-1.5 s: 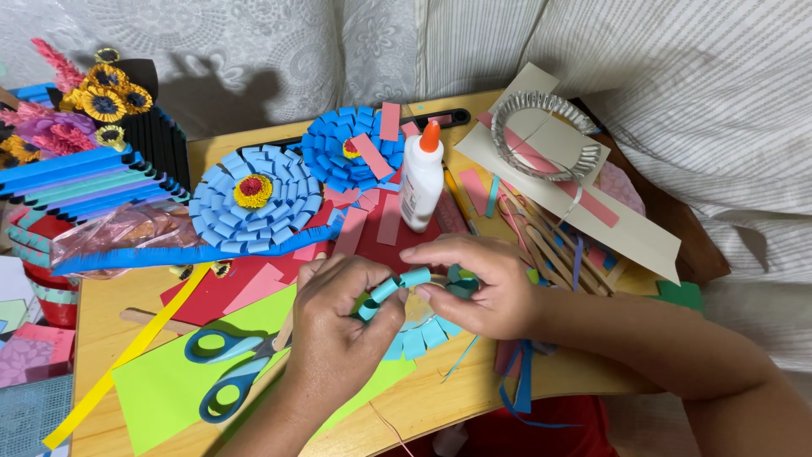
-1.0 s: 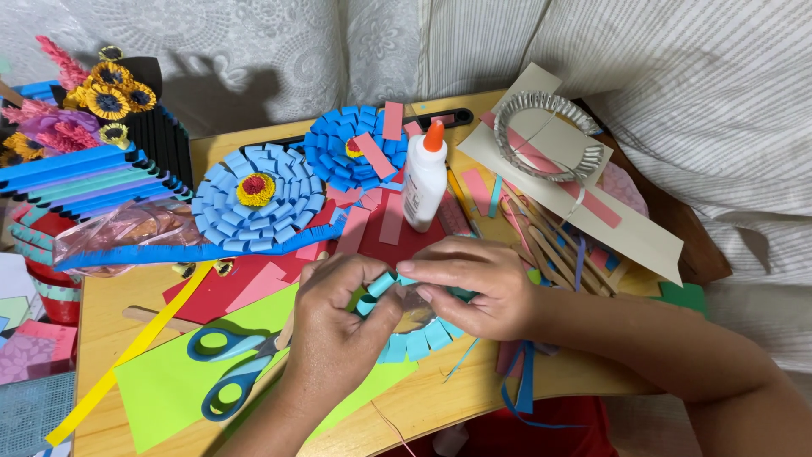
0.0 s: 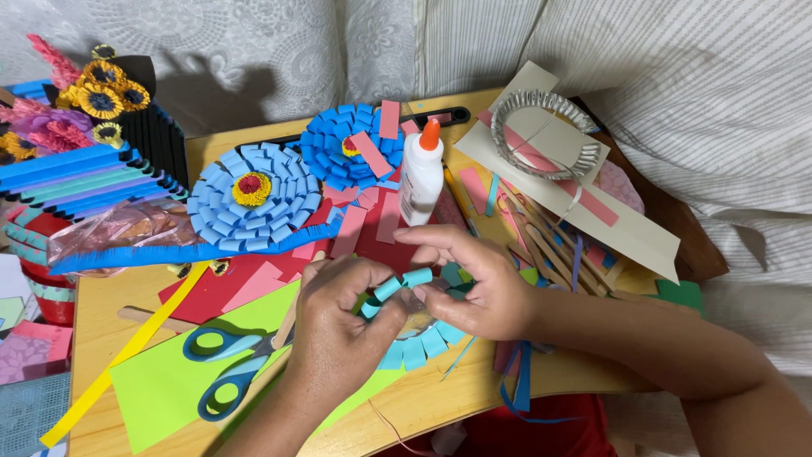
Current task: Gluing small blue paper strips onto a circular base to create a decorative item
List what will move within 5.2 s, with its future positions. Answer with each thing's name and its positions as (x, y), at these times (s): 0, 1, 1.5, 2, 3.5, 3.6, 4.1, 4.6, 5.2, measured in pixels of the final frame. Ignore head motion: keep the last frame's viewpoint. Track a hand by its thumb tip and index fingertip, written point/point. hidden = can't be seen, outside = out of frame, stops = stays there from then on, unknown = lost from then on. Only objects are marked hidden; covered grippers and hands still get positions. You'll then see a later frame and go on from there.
teal paper flower on round foil base: (414, 315) (422, 283) (415, 293) (410, 301) (413, 309) (412, 309) (408, 306) (411, 310) (412, 296)
left hand: (407, 295)/(392, 302) (414, 284)/(394, 230) (397, 289)/(363, 217) (388, 291)/(360, 222) (402, 287)/(370, 225) (398, 286)/(368, 223) (392, 284)/(359, 220) (396, 287)/(367, 231) (396, 298)/(361, 214)
right hand: (419, 289)/(403, 238) (433, 244)/(419, 200) (430, 260)/(410, 226) (424, 275)/(407, 234) (421, 279)/(404, 232) (420, 281)/(406, 232) (417, 288)/(406, 221) (417, 284)/(404, 219) (421, 265)/(413, 200)

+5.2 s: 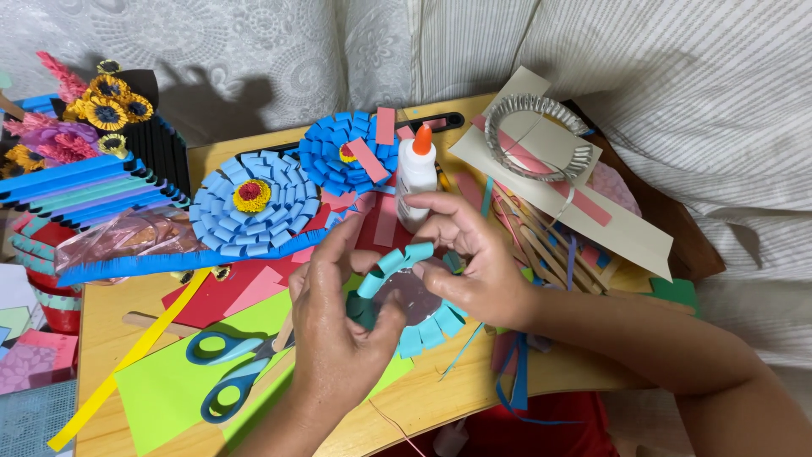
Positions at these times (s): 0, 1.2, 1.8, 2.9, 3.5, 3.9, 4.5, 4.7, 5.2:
teal paper flower on round foil base: (409, 298) (401, 320) (400, 323) (399, 325) (405, 323) (414, 324) stops
left hand: (393, 301)/(357, 219) (335, 246)/(346, 249) (324, 234)/(332, 254) (333, 237)/(357, 280) (337, 240)/(357, 276) (330, 232)/(346, 256) (344, 249)/(337, 248) (348, 247)/(334, 258) (369, 260)/(375, 259)
right hand: (417, 268)/(408, 205) (397, 287)/(377, 241) (416, 267)/(423, 281) (413, 316)/(423, 327) (410, 311)/(411, 317) (423, 290)/(410, 303) (456, 223)/(447, 234) (465, 212)/(478, 218) (482, 222)/(453, 242)

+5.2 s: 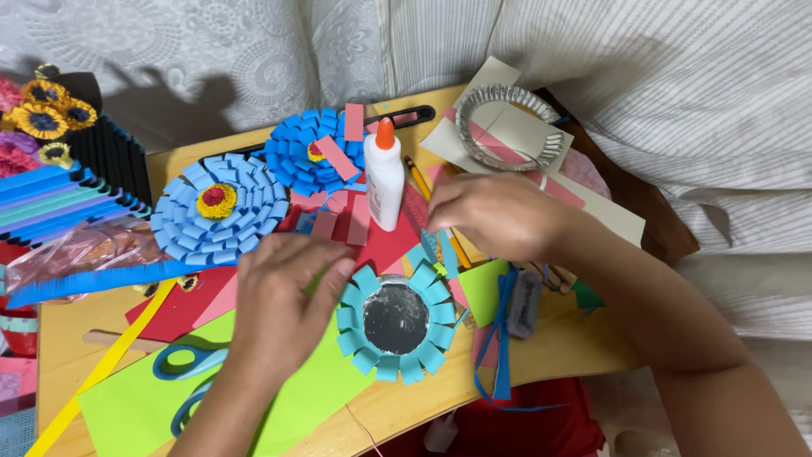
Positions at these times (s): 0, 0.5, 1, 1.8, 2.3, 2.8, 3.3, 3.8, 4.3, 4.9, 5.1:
teal paper flower on round foil base: (396, 319) (396, 314) (365, 325) stops
small teal paper strip: (448, 255) (449, 250) (424, 272) (425, 285) (432, 300) (432, 281) (424, 244) (413, 242) (416, 232) (419, 243) (404, 267)
small teal paper strip: (429, 246) (422, 255) (416, 263) (420, 266) (427, 277) (425, 265) (423, 251) (420, 235) (405, 239) (408, 234) (392, 256)
left hand: (345, 261)/(352, 260) (392, 332)/(379, 347) (324, 262)/(321, 259) (301, 250)/(294, 252) (292, 248)/(286, 244) (266, 232)/(263, 237) (274, 236)/(271, 239) (291, 247)/(288, 253) (303, 253)/(300, 258) (315, 256)/(316, 262) (362, 272)/(356, 263)
right hand: (459, 216)/(431, 238) (458, 264)/(438, 242) (436, 303)/(431, 256) (431, 287)/(424, 255) (445, 321)/(419, 268) (438, 292)/(429, 276) (428, 245)/(428, 241) (433, 227)/(403, 231) (427, 237)/(411, 228) (427, 232)/(413, 223) (410, 257)/(395, 242)

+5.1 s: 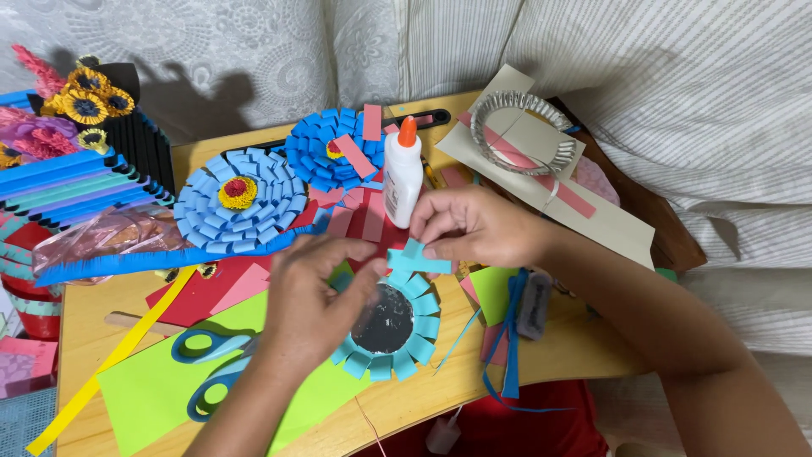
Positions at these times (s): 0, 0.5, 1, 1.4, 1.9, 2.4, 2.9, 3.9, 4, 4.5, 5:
white glue bottle with orange cap: (402, 175) (402, 175) (402, 175) (402, 171) (372, 161) (316, 174) (241, 176) (265, 177) stops
small teal paper strip: (420, 264) (387, 249) (401, 223) (436, 169) (440, 154) (409, 198) (396, 214) (395, 228) stops
small teal paper strip: (411, 251) (427, 232) (447, 225) stops
left hand: (382, 266)/(377, 256) (368, 254)/(368, 256) (391, 219)/(391, 232) (394, 187)/(371, 164) (401, 187)/(376, 162) (315, 213)/(290, 180) (245, 170)/(222, 150) (283, 178)/(261, 164) (285, 178)/(263, 165) (282, 178)/(256, 162) (286, 177)/(262, 167)
right hand: (426, 255)/(412, 239) (448, 220)/(429, 208) (424, 227)/(399, 217) (438, 204)/(446, 189) (439, 186)/(450, 149) (412, 213)/(412, 196) (404, 229)/(393, 209) (400, 237)/(388, 217) stops

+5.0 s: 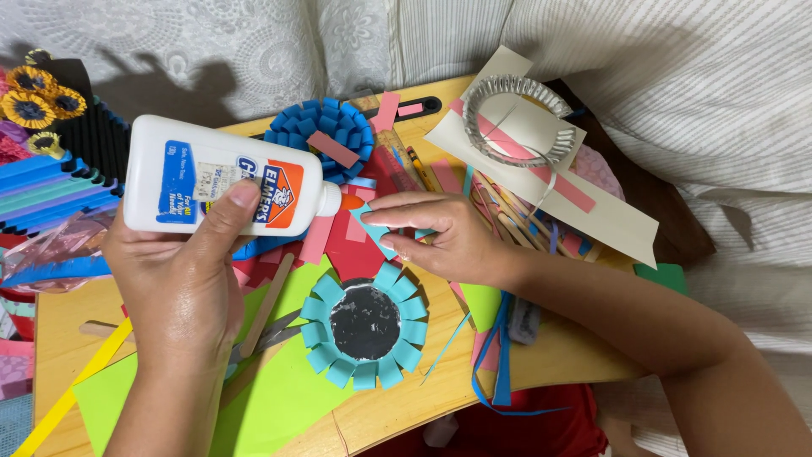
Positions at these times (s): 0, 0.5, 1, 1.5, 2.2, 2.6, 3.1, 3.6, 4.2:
white glue bottle with orange cap: (230, 184) (226, 183) (229, 185) (331, 140) (367, 180) stops
small teal paper strip: (376, 230) (377, 228) (393, 203) (439, 150) (413, 207) (364, 260) (367, 263) (378, 266) (373, 269)
left hand: (247, 184)/(221, 173) (246, 183)/(213, 168) (268, 183)/(232, 143) (329, 185)/(361, 176) (387, 265)/(395, 258) (351, 279)/(356, 269) (354, 284)/(359, 284) (379, 296)/(378, 289) (366, 284)/(362, 284)
right hand: (382, 241)/(369, 221) (384, 237)/(370, 219) (396, 214)/(388, 191) (461, 150)/(444, 131) (438, 203)/(414, 187) (391, 264)/(364, 242) (393, 266)/(400, 249) (387, 267)/(405, 250) (387, 275)/(380, 253)

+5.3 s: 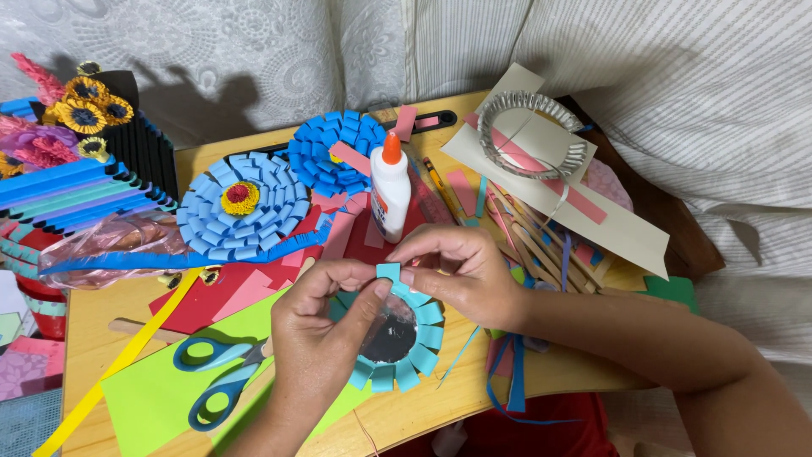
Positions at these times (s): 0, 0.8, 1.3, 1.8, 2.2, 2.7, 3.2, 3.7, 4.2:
small teal paper strip: (388, 273) (391, 272) (390, 273) (390, 276) (403, 280) stops
left hand: (382, 285)/(375, 276) (388, 286)/(378, 282) (385, 282)/(381, 283) (387, 284)/(382, 286) (392, 288)/(386, 297) (392, 289)/(388, 293) (390, 290)/(386, 297) (390, 289)/(386, 297) (396, 293)/(388, 303)
right hand: (400, 276)/(392, 263) (397, 273)/(395, 265) (397, 275)/(392, 266) (406, 271)/(407, 205) (399, 288)/(388, 215) (403, 279)/(395, 208) (402, 283)/(397, 204) (400, 283)/(395, 205) (407, 286)/(391, 208)

